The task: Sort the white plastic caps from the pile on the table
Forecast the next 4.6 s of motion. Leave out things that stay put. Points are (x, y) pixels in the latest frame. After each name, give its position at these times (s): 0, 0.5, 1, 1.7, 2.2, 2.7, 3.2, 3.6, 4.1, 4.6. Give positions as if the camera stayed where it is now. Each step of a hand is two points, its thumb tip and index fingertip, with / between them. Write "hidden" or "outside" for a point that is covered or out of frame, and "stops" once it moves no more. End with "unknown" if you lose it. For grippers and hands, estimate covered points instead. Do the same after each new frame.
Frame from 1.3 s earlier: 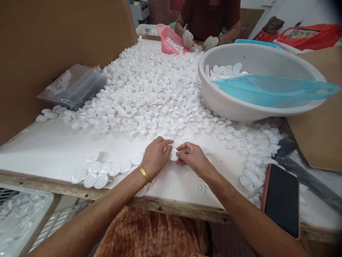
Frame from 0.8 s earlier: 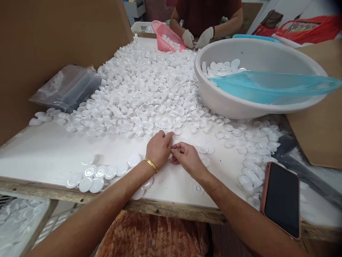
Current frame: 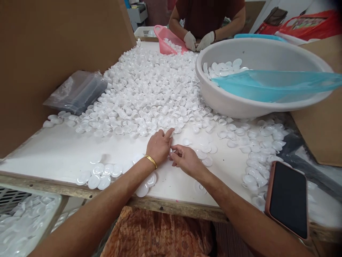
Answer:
flat white plastic disc: (200, 188) (200, 188) (200, 188) (200, 188) (200, 188) (203, 189) (179, 155) (176, 155) hidden hidden
left hand: (171, 138)/(173, 129) (179, 130)/(182, 118) (183, 130)/(189, 118) (169, 142)/(172, 129) (176, 156)/(177, 151) (165, 166)/(162, 164) (176, 152)/(178, 151) (173, 154)/(175, 152) (190, 134)/(193, 125) (196, 139)/(200, 127)
right hand: (171, 155)/(168, 151) (174, 154)/(171, 154) (174, 157)/(173, 161) (181, 149)/(181, 155) (184, 152)/(182, 156) (204, 188)/(201, 186) (182, 157)/(179, 157) (181, 161)/(177, 158) (195, 162)/(191, 154) (213, 149)/(206, 145)

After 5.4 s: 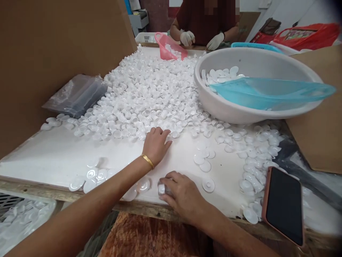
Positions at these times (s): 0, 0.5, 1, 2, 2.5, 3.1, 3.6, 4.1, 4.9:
spool-shaped white plastic cap: (162, 189) (169, 192) stops
white plastic cap: hidden hidden hidden hidden hidden hidden hidden (173, 149) (186, 149)
left hand: (171, 142)/(171, 134) (178, 159)/(180, 154) (175, 154)/(178, 152) (194, 135)/(195, 129) (201, 141)/(206, 130) (180, 152)/(182, 138) (176, 135)/(175, 138) (172, 140)/(170, 145) (187, 146)/(183, 151)
right hand: (163, 196)/(159, 184) (202, 161)/(200, 155) (200, 152)/(196, 150) (189, 162)/(190, 154) (201, 159)/(200, 158) (187, 168)/(183, 160) (191, 143)/(188, 138) (192, 150)/(188, 147) (188, 151)/(187, 151)

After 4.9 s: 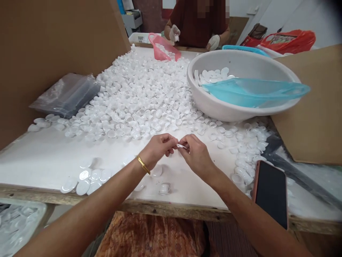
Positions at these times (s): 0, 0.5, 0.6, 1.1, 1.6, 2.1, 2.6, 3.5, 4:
white plastic cap: (180, 146) (170, 147) (170, 147) hidden hidden hidden hidden hidden hidden
left hand: (180, 142)/(177, 148) (168, 146)/(166, 142) (168, 147)/(167, 143) (178, 129)/(178, 125) (188, 133)/(190, 121) (180, 136)/(181, 124) (170, 136)/(172, 128) (192, 127)/(193, 122) (199, 133)/(202, 121)
right hand: (182, 148)/(180, 148) (176, 151)/(172, 149) (175, 152)/(172, 150) (175, 154)/(172, 153) (186, 155)/(185, 150) (212, 145)/(206, 140) (197, 154)/(195, 153) (186, 146)/(185, 142) (197, 149)/(198, 134)

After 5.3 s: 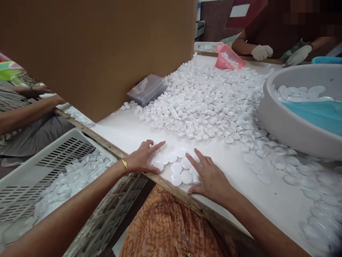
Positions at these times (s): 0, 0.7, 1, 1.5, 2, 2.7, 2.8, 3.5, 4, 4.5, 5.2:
bunch of white plastic caps: (175, 167) (183, 158) (180, 152) (80, 171) hidden hidden hidden hidden hidden hidden hidden
small handful of white caps: hidden hidden hidden (176, 142) (176, 142) (176, 142) (176, 142) (172, 150) hidden hidden hidden
left hand: (161, 172)/(165, 142) (176, 172)/(180, 143) (173, 170)/(176, 137) (67, 182)/(71, 159) (64, 170)/(68, 163) (122, 124)/(121, 123) (143, 131)/(145, 132) (175, 148)/(174, 141) unknown
right hand: (189, 191)/(187, 155) (183, 170)/(186, 147) (181, 159)/(185, 140) (57, 180)/(74, 162) (79, 189)/(79, 180) (194, 145)/(193, 140) (188, 144)/(188, 134) (179, 147)/(176, 144) (92, 169)/(93, 149) (172, 123)/(177, 115) (197, 159)/(196, 150)

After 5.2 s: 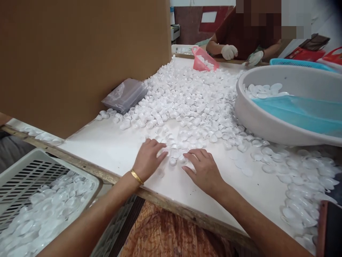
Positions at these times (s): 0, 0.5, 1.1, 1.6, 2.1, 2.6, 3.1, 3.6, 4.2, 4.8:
left hand: (166, 151)/(166, 147) (170, 160)/(168, 158) (162, 172)/(163, 169) (165, 170)/(168, 172) (145, 160)/(142, 158) (149, 170)/(150, 167) (140, 143)/(141, 146) (143, 150)/(142, 149) (147, 138)/(145, 131) (144, 147)/(144, 143)
right hand: (185, 166)/(184, 156) (186, 169)/(181, 166) (180, 153)/(178, 157) (178, 154)/(179, 158) (152, 160)/(151, 157) (151, 157)/(154, 156) (157, 142)/(158, 137) (164, 139)/(160, 138) (168, 146)/(163, 147) (153, 141)/(153, 137)

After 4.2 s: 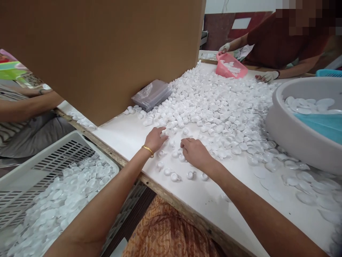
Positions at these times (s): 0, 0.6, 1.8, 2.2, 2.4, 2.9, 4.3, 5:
left hand: (167, 137)/(165, 129) (164, 145)/(164, 141) (170, 135)/(172, 131) (183, 134)/(182, 136) (184, 137)/(184, 134) (182, 132)/(184, 133) (194, 153)/(194, 151) (206, 155)/(201, 152)
right hand: (188, 148)/(182, 148) (173, 140)/(173, 137) (186, 128)/(182, 127) (191, 137)/(195, 138) (190, 139)/(195, 141) (196, 143)/(196, 138) (201, 156)/(202, 158) (214, 150)/(208, 150)

